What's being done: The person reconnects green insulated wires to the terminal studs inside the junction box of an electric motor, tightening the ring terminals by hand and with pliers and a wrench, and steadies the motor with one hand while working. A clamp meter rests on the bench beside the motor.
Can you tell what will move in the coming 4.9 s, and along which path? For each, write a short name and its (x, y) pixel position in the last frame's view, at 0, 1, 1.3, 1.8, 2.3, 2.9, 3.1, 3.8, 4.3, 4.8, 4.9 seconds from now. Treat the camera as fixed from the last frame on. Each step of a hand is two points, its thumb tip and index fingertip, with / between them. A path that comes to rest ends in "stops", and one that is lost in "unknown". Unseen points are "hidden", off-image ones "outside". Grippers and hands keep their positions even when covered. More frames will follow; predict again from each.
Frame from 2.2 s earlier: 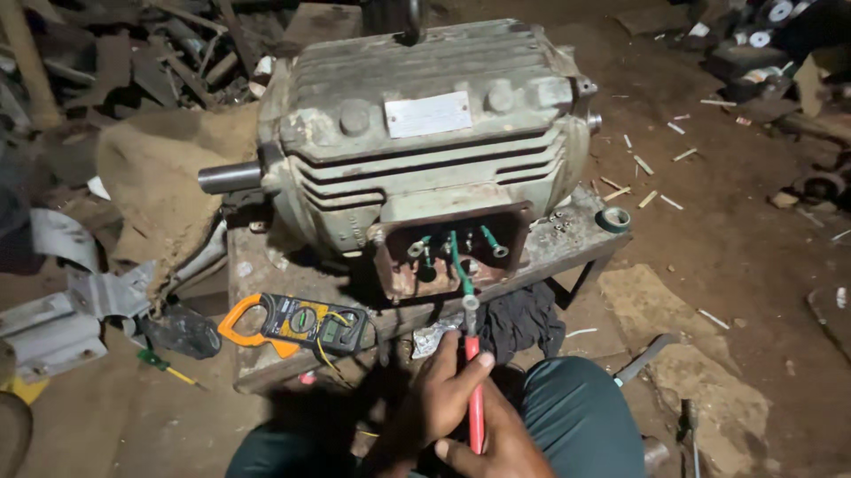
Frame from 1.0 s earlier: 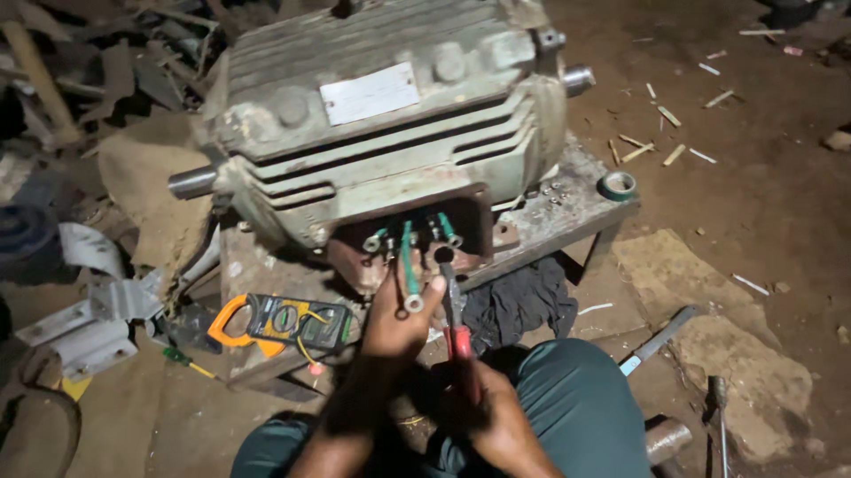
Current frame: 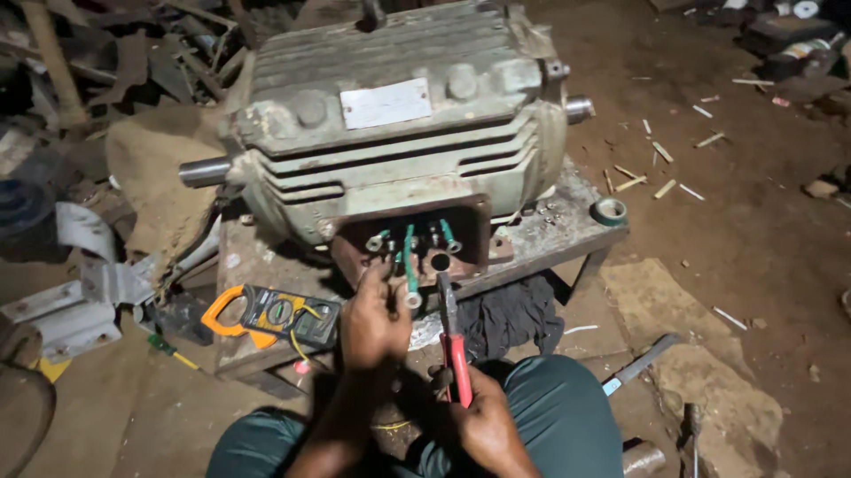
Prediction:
left hand: (411, 285)/(399, 262) (398, 256)/(381, 264) (384, 255)/(378, 262) (406, 252)/(386, 250) (405, 248)/(380, 248) (413, 249)/(383, 239) (414, 249)/(381, 236) (403, 253)/(377, 251) (404, 292)/(386, 274) (387, 345)/(373, 333) (376, 329)/(361, 318)
right hand: (449, 407)/(438, 382) (450, 418)/(435, 383) (448, 420)/(434, 382) (456, 416)/(443, 385) (455, 418)/(444, 388) (467, 412)/(450, 385) (465, 412)/(448, 386) (451, 414)/(437, 384) (456, 416)/(439, 387) stops

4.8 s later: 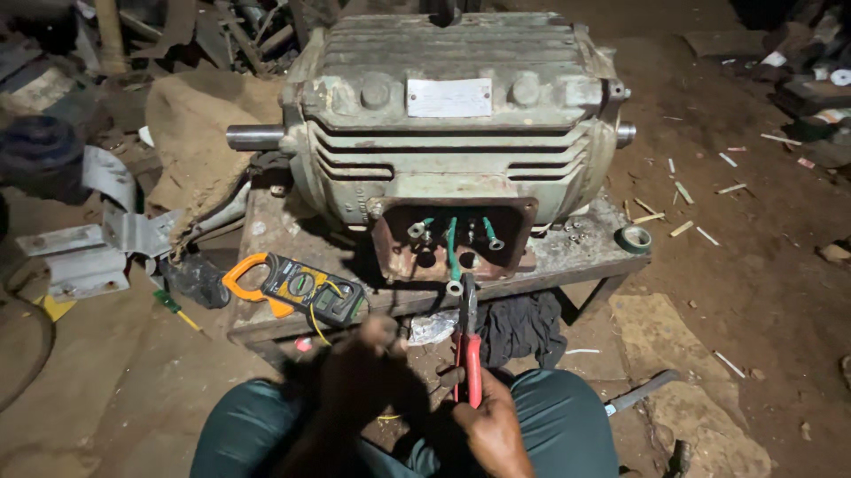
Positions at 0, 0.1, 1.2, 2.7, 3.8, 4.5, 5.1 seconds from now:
red-handled pliers: (468, 343) (469, 342) (610, 230) (616, 243) stops
left hand: (402, 337)/(389, 322) (395, 318)/(381, 305) (447, 145)/(421, 78) (420, 127)/(398, 93) (436, 254)/(426, 236) (418, 276)/(442, 250) (386, 71)/(377, 50)
right hand: (458, 414)/(448, 382) (458, 413)/(448, 382) (594, 239)/(616, 222) (476, 309)/(481, 312) (453, 297)/(461, 289) (434, 245)/(443, 239) (436, 240)/(445, 245)

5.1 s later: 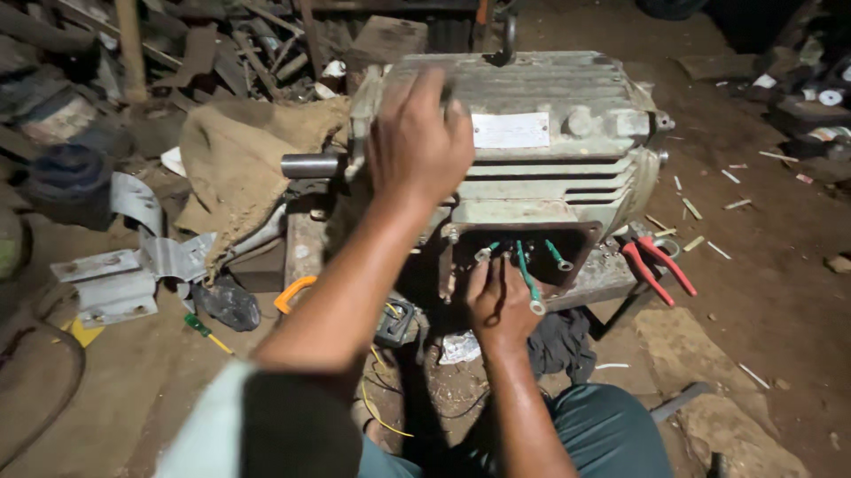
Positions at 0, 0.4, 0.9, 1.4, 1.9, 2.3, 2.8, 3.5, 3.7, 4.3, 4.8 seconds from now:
left hand: (454, 108)/(444, 89) (474, 115)/(443, 73) (475, 118)/(443, 73) (473, 118)/(441, 75) (470, 123)/(440, 79) (433, 216)/(427, 206) (502, 299)/(488, 264) (521, 302)/(501, 272) (517, 301)/(483, 260) (470, 282)/(476, 280) (478, 267)/(475, 271)
right hand: (485, 261)/(492, 266) (481, 272)/(497, 270) (488, 265)/(493, 276) (486, 272)/(491, 280) (485, 276)/(490, 272) (479, 275)/(487, 270) (485, 270)/(487, 273) (481, 277)/(485, 270) (478, 280)/(480, 271) (491, 268)/(496, 270) (490, 260)/(500, 272)

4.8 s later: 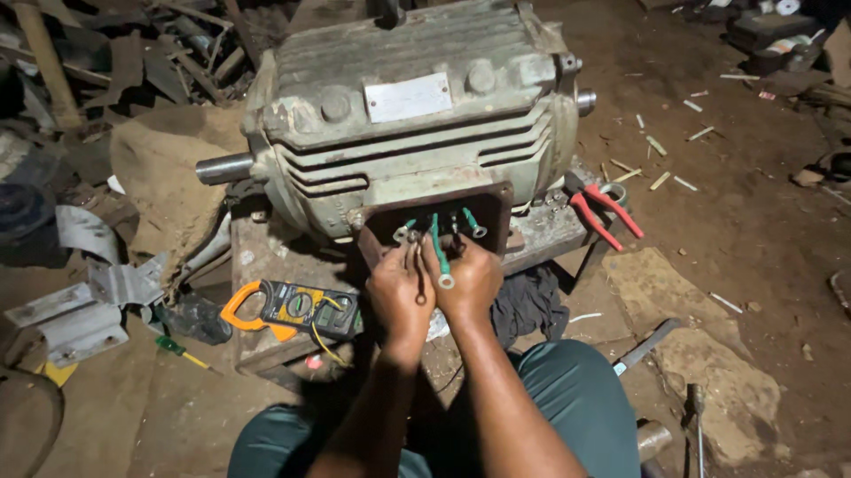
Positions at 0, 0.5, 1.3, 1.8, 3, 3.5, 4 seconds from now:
left hand: (416, 244)/(416, 247) (414, 242)/(413, 247) (411, 244)/(414, 241) (424, 256)/(413, 253) (441, 248)/(451, 258) (446, 249)/(450, 255) (437, 248)/(445, 253)
right hand: (425, 235)/(441, 244) (429, 249)/(436, 236) (426, 271)/(428, 235) (453, 301)/(456, 287) (467, 239)/(497, 222) (460, 238)/(499, 212) (486, 255)/(521, 232)

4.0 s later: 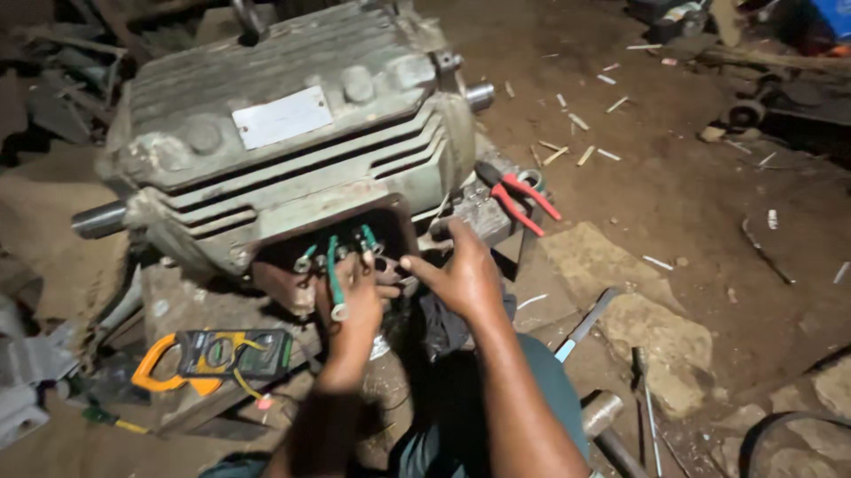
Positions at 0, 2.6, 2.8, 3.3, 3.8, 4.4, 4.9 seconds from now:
short green wire with ring terminal: (306, 259) (306, 259) (306, 259) (306, 259) (306, 259) (306, 259) (300, 242)
right hand: (409, 260)/(441, 231) (378, 306)/(401, 258) (373, 307)/(389, 257) (364, 317)/(375, 257) (388, 324)/(395, 312) (368, 308)/(372, 300) (379, 305)/(384, 303)

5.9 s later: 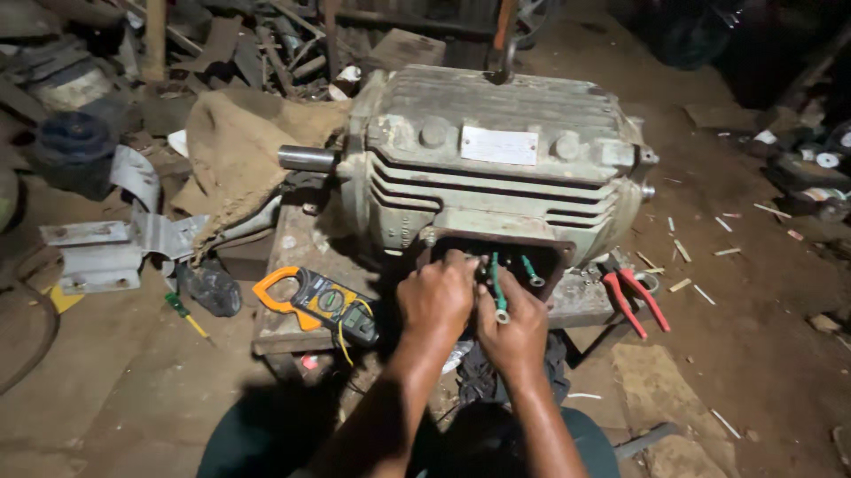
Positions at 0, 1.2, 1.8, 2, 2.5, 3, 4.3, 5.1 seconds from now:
left hand: (474, 258)/(456, 271) (463, 265)/(451, 272) (466, 271)/(451, 276) (458, 265)/(448, 274) (455, 273)/(451, 260) (454, 263)/(457, 263) (456, 268)/(448, 255) (465, 326)/(461, 307)
right hand: (483, 286)/(490, 262) (460, 305)/(474, 264) (460, 310)/(475, 260) (457, 328)/(476, 260) (453, 326)/(478, 260) (474, 334)/(488, 297) (480, 355)/(485, 338) (474, 349)/(477, 300)

